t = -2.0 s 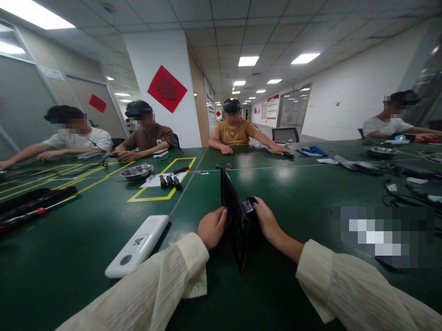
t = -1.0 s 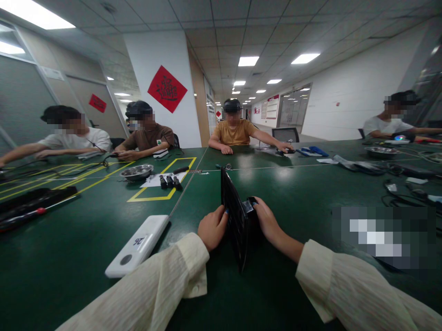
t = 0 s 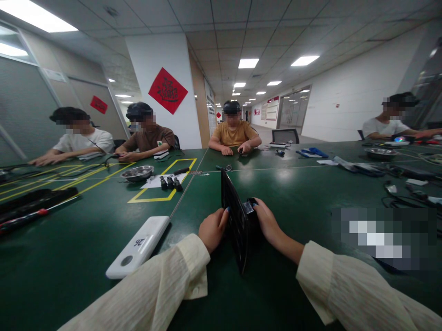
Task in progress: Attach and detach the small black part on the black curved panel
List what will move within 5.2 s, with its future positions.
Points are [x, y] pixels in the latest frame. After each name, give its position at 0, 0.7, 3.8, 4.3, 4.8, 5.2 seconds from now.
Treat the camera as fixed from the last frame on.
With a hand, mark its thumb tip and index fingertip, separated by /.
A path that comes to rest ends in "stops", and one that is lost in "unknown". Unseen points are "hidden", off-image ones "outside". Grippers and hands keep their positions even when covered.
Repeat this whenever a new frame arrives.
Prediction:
small black mounting part: [250, 211] [250, 210] [250, 204] [249, 202] [250, 198] [238, 202]
right hand: [255, 204]/[247, 201] [255, 204]/[247, 201] [245, 213]/[250, 188] [245, 212]/[250, 188] [246, 205]/[251, 183] [238, 209]/[235, 190]

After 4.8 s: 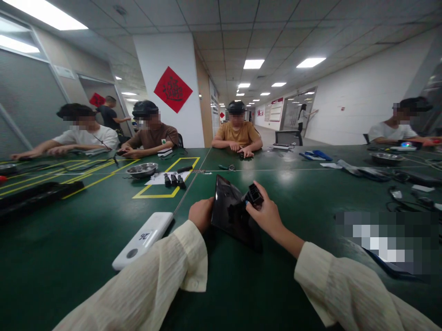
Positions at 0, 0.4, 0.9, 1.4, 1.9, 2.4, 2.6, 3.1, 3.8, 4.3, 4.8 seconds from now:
black curved panel: [233, 213] [235, 223] [231, 219] [235, 219] [265, 207] [296, 192] [308, 192] [325, 193] [331, 193] [330, 193] [334, 193]
small black mounting part: [253, 197] [241, 201] [236, 197] [237, 198] [263, 190] [296, 180] [308, 179] [325, 179] [332, 179] stops
left hand: [218, 208]/[217, 207] [191, 185]/[191, 183] [209, 197]/[208, 194] [209, 197]/[209, 194] [217, 202]/[216, 199] [218, 202]/[217, 200] [222, 205]/[220, 202] [225, 206]/[222, 205] [225, 211]/[221, 209] stops
right hand: [249, 204]/[255, 183] [240, 207]/[239, 189] [225, 244]/[225, 216] [221, 253]/[204, 245] [238, 225]/[238, 218] [282, 201]/[274, 196] [292, 199]/[284, 194] [306, 196]/[301, 190] [309, 195]/[309, 194] stops

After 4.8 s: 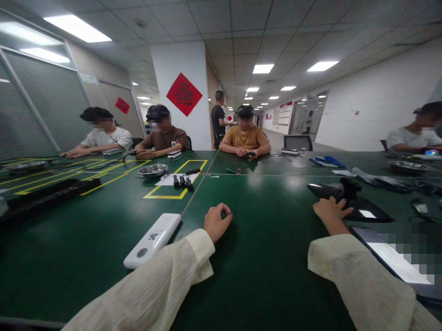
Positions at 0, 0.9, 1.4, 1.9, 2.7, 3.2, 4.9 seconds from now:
black curved panel: [349, 203] [350, 203] [350, 203] [350, 203] [350, 203] [350, 203] [341, 187]
small black mounting part: [350, 188] hidden hidden hidden [212, 216] [205, 228] [205, 228]
left hand: [229, 216]/[229, 216] [232, 216]/[231, 216] [232, 216]/[229, 215] [233, 216]/[232, 215] [269, 277]/[271, 278] [264, 255]/[258, 248] [258, 260]/[268, 259]

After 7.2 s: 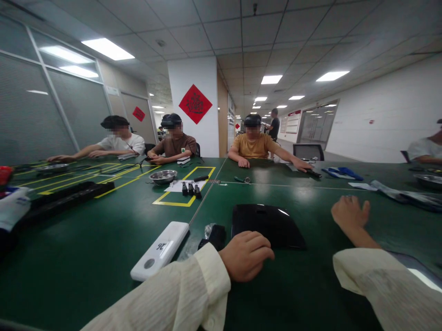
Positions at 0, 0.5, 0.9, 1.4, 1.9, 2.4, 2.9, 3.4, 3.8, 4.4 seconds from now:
small black mounting part: [214, 238] [214, 238] [214, 238] [214, 238] [221, 220] [268, 201] [262, 205] [268, 208] stops
tiny silver screw: hidden hidden [310, 233] [310, 233] [310, 233] hidden hidden hidden hidden [261, 232]
left hand: [263, 264]/[273, 260] [270, 276]/[279, 275] [270, 277]/[279, 276] outside outside outside outside/[303, 330] [291, 321]/[300, 316] [264, 256]/[260, 259] [257, 232]/[262, 239]
right hand: [333, 205]/[332, 200] [292, 219]/[287, 215] [308, 206]/[297, 205] [246, 245]/[238, 226] [230, 222]/[221, 212] [273, 198]/[266, 191] [265, 200]/[256, 195] [286, 197]/[282, 189] [304, 224]/[305, 217] [266, 233]/[262, 227]

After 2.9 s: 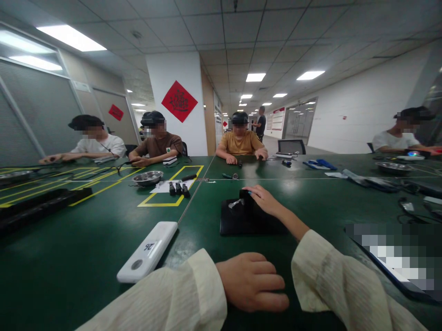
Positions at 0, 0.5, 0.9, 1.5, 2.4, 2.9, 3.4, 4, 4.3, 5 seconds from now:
black curved panel: [252, 217] [252, 217] [252, 217] [252, 217] [252, 217] [266, 221] [248, 225] [237, 228] stops
small black mounting part: [247, 198] [251, 200] [251, 200] [251, 200] [249, 199] [271, 202] [264, 210] [255, 221] stops
tiny silver screw: hidden hidden hidden [244, 222] [240, 223] [234, 221] hidden hidden hidden hidden
left hand: [275, 308]/[283, 302] [272, 296]/[280, 291] [248, 244]/[245, 247] [242, 223]/[247, 230] [239, 220]/[241, 229] [231, 219]/[234, 231] [232, 213]/[234, 222] [230, 214]/[233, 222] [231, 214]/[234, 224] [230, 214]/[231, 221]
right hand: [250, 194]/[241, 190] [269, 190]/[265, 182] [285, 212]/[286, 206] [250, 223]/[246, 218] [248, 198]/[246, 189] [271, 191]/[268, 194] [257, 214]/[257, 218] stops

